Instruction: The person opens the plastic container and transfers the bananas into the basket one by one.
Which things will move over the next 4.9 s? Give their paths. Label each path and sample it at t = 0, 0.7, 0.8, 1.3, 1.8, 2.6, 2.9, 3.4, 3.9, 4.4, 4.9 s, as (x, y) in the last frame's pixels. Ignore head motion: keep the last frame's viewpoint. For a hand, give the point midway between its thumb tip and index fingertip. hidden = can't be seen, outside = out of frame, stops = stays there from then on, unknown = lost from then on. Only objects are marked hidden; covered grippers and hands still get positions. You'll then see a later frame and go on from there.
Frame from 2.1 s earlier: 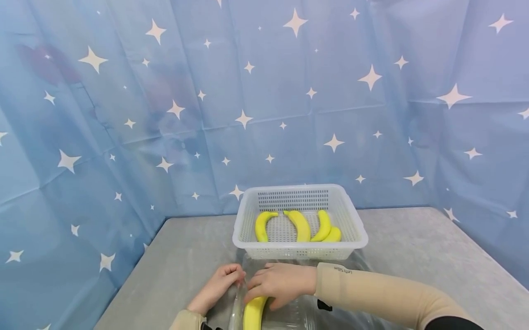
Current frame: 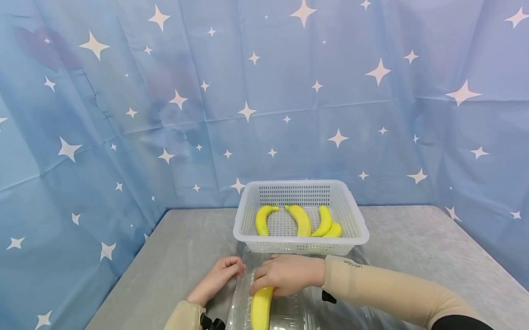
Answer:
yellow banana: (262, 301) (262, 298) (262, 298) (263, 295) (264, 291) (264, 290) (264, 286) (265, 282) (264, 275) (267, 262) (272, 245)
right hand: (268, 295) (268, 292) (268, 291) (268, 290) (269, 284) (268, 283) (269, 280) (270, 276) (270, 268) (273, 256) (278, 242)

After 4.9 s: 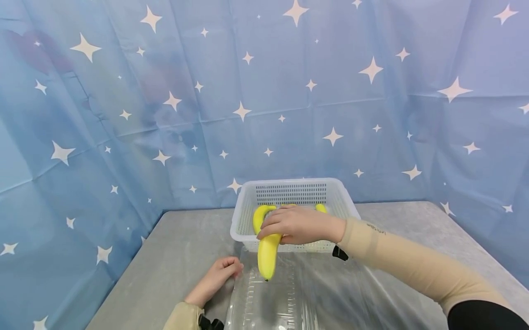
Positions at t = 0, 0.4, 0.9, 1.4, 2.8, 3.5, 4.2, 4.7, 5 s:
yellow banana: (269, 245) (268, 230) (271, 219) (271, 218) stops
right hand: (275, 242) (277, 228) (279, 218) (280, 216) (283, 217) (284, 222) (294, 221) (303, 224) (304, 226)

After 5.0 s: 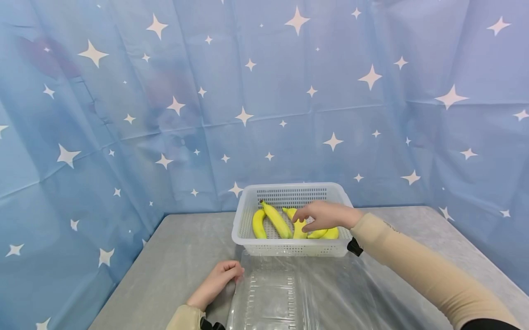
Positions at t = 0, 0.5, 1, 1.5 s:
right hand: (305, 229) (313, 227) (321, 225) (328, 225)

